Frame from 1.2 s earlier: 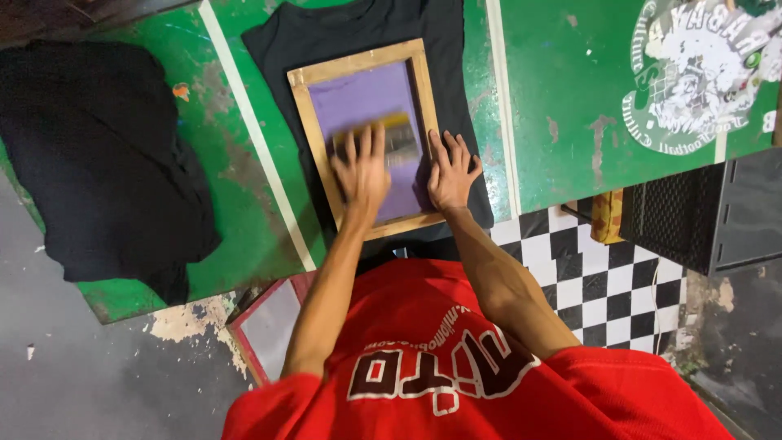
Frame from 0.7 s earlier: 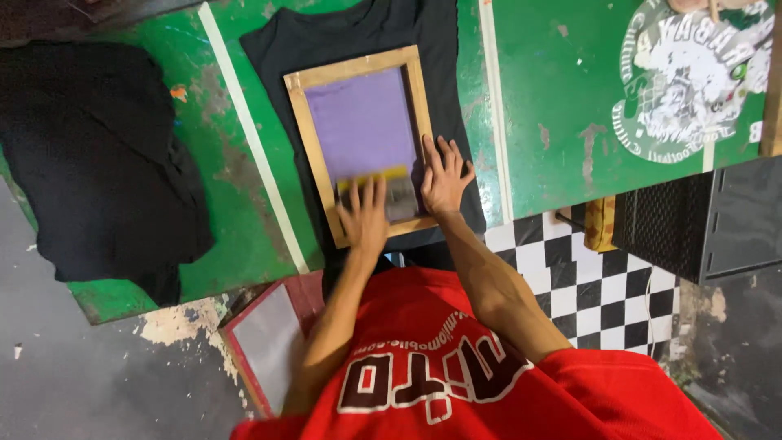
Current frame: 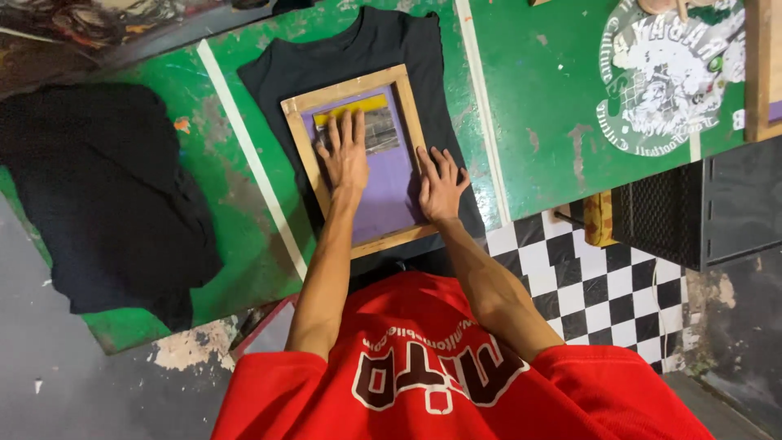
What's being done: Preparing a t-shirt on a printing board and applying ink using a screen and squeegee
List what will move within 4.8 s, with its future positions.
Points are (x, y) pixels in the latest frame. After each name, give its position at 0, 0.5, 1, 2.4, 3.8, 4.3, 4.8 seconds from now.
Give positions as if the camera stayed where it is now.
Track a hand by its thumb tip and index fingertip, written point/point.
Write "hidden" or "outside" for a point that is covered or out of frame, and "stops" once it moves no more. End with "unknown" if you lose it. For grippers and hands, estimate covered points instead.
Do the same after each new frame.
small wooden printing screen with purple mesh: (363, 163) (363, 163) (363, 163) (362, 160) (503, 162) (544, 141) (540, 142)
gray squeegee with yellow blade: (358, 127) (352, 129) (352, 129) (354, 125) (506, 120) (550, 100) (547, 102)
left hand: (354, 152)/(360, 109) (376, 219)/(359, 189) (364, 249)/(358, 235) (364, 250)/(366, 231) (460, 180)/(442, 179) (506, 160)/(488, 158) (500, 156)/(482, 153)
right hand: (425, 171)/(419, 146) (426, 169)/(422, 143) (417, 237)/(425, 217) (421, 238)/(424, 221) (567, 160)/(574, 148) (610, 142)/(611, 128) (597, 135)/(603, 123)

